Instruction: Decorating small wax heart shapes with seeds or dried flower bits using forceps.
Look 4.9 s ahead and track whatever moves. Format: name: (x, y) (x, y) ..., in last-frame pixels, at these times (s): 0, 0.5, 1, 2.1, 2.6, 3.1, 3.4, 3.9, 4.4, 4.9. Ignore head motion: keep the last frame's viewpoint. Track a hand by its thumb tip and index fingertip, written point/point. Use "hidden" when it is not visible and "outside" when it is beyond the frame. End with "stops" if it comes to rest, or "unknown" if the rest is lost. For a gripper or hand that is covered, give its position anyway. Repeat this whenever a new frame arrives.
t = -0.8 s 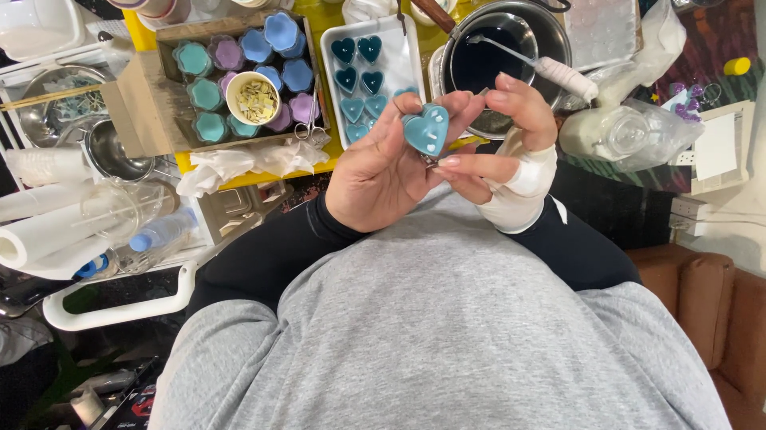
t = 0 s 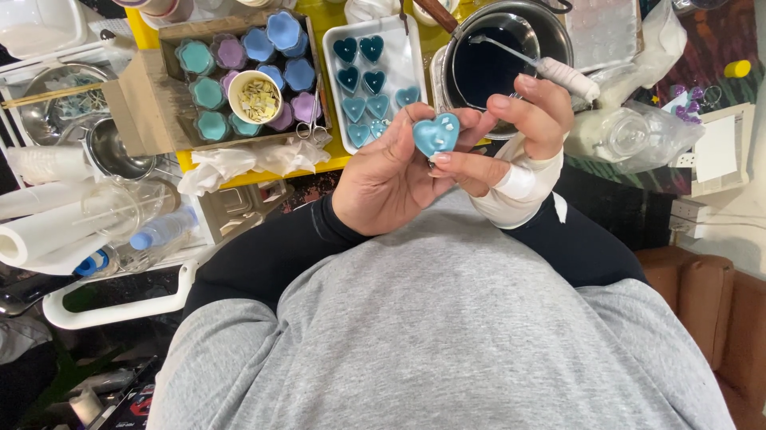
light blue wax heart: (436, 135) (437, 138) (435, 141) (292, 165) (254, 170) (274, 137) (322, 108) (373, 97) (368, 96) (362, 97)
paper cup of small yellow pieces: (254, 97) (254, 97) (254, 97) (254, 97) (258, 138) (227, 229) (263, 240) (413, 132) (405, 137) (382, 122)
left hand: (403, 122)/(433, 128) (402, 123)/(436, 128) (404, 127)/(430, 125) (265, 162)/(279, 135) (217, 163)/(250, 133) (219, 123)/(287, 89) (270, 85)/(336, 87) (314, 77)/(382, 73) (310, 86)/(370, 74) (306, 89)/(367, 81)
right hand: (435, 165)/(436, 158) (438, 159)/(441, 156) (449, 176)/(498, 87) (341, 148)/(330, 127) (327, 141)/(329, 131) (385, 170)/(375, 170) (405, 196)/(391, 193) (421, 218)/(425, 142) (419, 232)/(415, 150) (414, 221)/(417, 154)

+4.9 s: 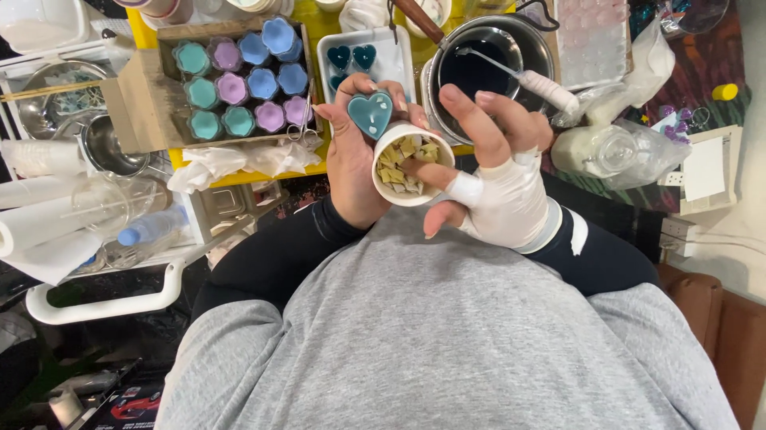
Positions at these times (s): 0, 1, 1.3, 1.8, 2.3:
light blue wax heart: (370, 113) (361, 113) (367, 106) (395, 98) (398, 93)
paper cup of small yellow pieces: (412, 165) (393, 150) (422, 142) (516, 134) (481, 149)
left hand: (317, 106)/(375, 99) (314, 119)/(366, 101) (317, 109)/(372, 92) (348, 89)/(401, 80) (351, 79)/(405, 72)
right hand: (418, 234)/(421, 169) (417, 164)/(433, 136) (411, 177)/(417, 160) (470, 147)/(465, 128) (454, 157)/(452, 130)

